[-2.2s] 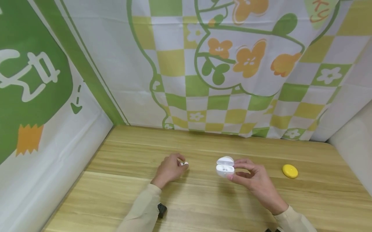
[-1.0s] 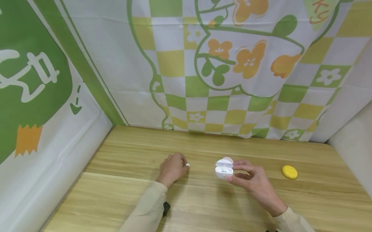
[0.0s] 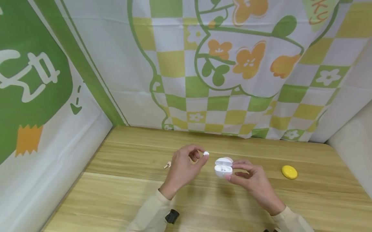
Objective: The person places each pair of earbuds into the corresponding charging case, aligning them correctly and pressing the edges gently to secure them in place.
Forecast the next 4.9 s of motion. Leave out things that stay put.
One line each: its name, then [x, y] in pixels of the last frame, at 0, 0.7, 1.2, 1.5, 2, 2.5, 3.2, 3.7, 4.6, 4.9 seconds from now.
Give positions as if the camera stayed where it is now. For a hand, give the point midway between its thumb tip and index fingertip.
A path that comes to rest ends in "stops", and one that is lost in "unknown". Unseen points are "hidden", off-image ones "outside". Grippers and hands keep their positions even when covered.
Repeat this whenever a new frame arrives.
white earbud: [206, 153] [223, 161] [224, 161] [224, 162] [224, 162] [225, 165] hidden hidden hidden hidden
left hand: [202, 154] [218, 161] [219, 163] [219, 163] [219, 163] [217, 162] [186, 151] [178, 161] [176, 165] [177, 166]

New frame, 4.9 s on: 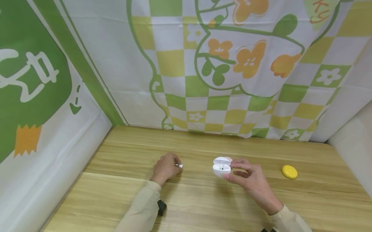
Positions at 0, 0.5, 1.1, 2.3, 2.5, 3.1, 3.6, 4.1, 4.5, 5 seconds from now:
white earbud: [180, 166] [184, 168] [201, 166] [217, 158] [220, 160] [222, 160] [221, 163] [220, 162] [219, 163] [217, 165]
left hand: [177, 166] [182, 169] [198, 167] [213, 160] [216, 161] [218, 161] [217, 163] [216, 162] [214, 161] [212, 166]

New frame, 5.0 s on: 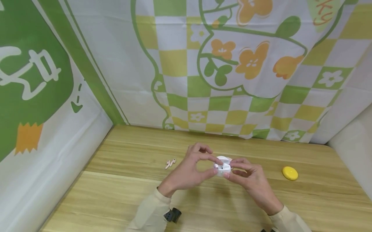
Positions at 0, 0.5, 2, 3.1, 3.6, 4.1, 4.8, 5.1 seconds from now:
white charging case: [223, 167] [222, 167] [222, 167] [223, 171] [238, 166] [255, 166] [258, 167] [261, 168]
left hand: [214, 166] [210, 161] [213, 166] [215, 170] [203, 158] [191, 153] [185, 152] [185, 152]
right hand: [218, 168] [218, 168] [219, 168] [216, 172] [231, 165] [246, 164] [249, 166] [252, 167]

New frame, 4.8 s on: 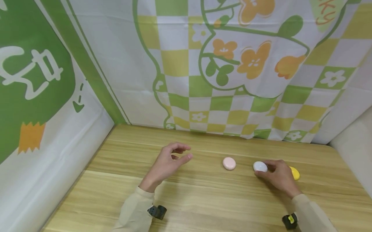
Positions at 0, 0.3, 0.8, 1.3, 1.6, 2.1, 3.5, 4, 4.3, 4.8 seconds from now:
pink charging case: [229, 163] [229, 163] [229, 163] [229, 163] [229, 163] [229, 164] [222, 166] [222, 162] stops
left hand: [186, 152] [187, 152] [183, 151] [179, 150] [179, 151] [182, 154] [213, 164] [212, 161] stops
right hand: [250, 166] [254, 167] [253, 164] [230, 162] [225, 163] [222, 163] [216, 166] stops

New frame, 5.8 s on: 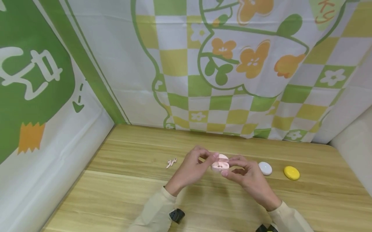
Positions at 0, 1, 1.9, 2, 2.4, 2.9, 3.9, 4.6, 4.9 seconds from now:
pink earbud: [169, 164] [169, 165] [167, 163] [167, 162] [168, 162] [170, 157] [216, 158] [216, 160] [217, 161]
left hand: [211, 157] [167, 159] [162, 159] [163, 159] [165, 161] [168, 158] [212, 159] stops

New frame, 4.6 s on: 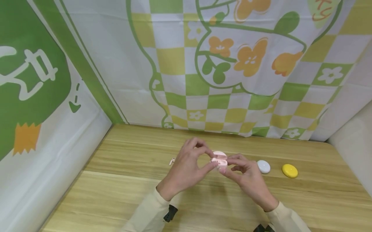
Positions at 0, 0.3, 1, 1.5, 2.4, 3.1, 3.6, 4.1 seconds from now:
pink earbud: [172, 161] [172, 161] [172, 161] [172, 161] [173, 160] [182, 154] [213, 149] [223, 155]
left hand: [210, 160] [208, 159] [186, 148] [169, 155] [169, 157] [177, 154] [206, 153] [217, 158]

